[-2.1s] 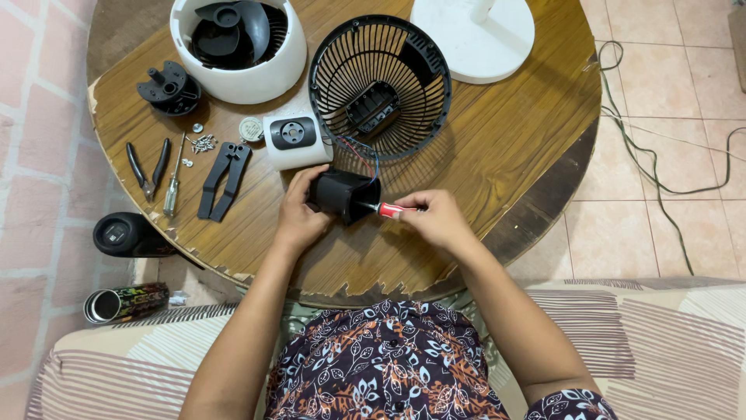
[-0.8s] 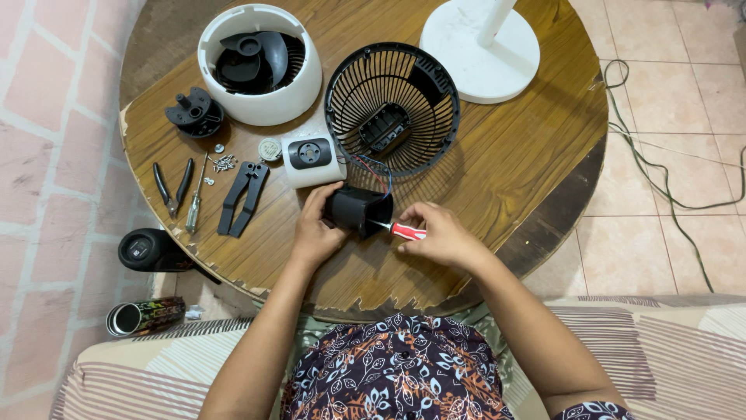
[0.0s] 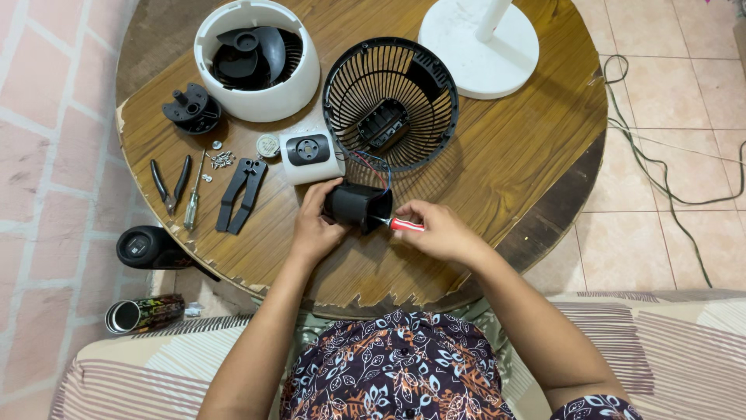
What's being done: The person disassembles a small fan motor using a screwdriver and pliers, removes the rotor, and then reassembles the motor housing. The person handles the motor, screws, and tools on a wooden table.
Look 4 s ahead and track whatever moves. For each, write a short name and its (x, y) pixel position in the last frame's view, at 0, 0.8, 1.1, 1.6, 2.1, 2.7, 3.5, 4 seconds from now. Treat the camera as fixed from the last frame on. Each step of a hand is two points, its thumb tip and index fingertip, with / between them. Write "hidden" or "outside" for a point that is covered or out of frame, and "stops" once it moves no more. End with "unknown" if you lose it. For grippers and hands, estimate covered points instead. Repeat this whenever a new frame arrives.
right hand: (399, 233)/(400, 215) (399, 227)/(398, 216) (411, 234)/(410, 217) (403, 225)/(398, 220) (410, 235)/(412, 220) (405, 246)/(407, 220) (400, 236)/(403, 223) (403, 228)/(401, 231)

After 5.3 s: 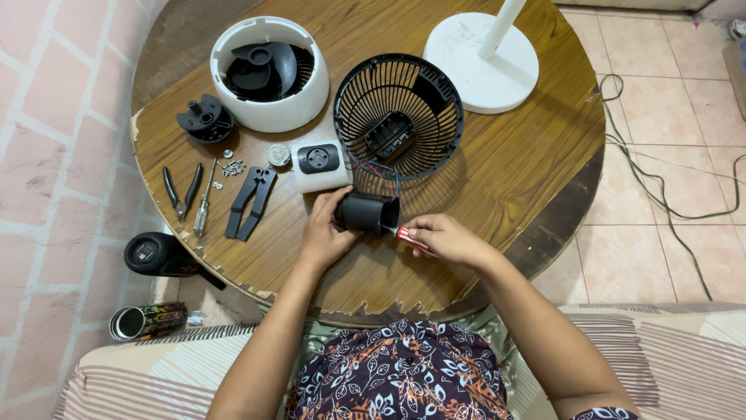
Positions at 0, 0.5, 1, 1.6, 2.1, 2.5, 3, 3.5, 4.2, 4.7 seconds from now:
right hand: (408, 233)/(403, 238) (412, 242)/(416, 231) (407, 250)/(412, 223) (410, 231)/(406, 243) (413, 245)/(418, 227) (408, 229)/(401, 233) (409, 238)/(411, 232) (407, 250)/(408, 230) stops

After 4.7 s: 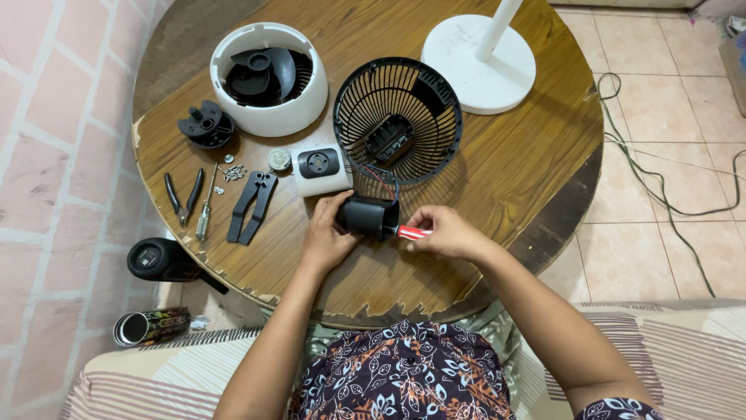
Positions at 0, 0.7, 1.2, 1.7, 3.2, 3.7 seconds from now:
right hand: (410, 247)/(411, 231) (409, 244)/(413, 225) (405, 248)/(408, 225) (410, 234)/(412, 227) (409, 230)/(404, 234) (410, 240)/(416, 224)

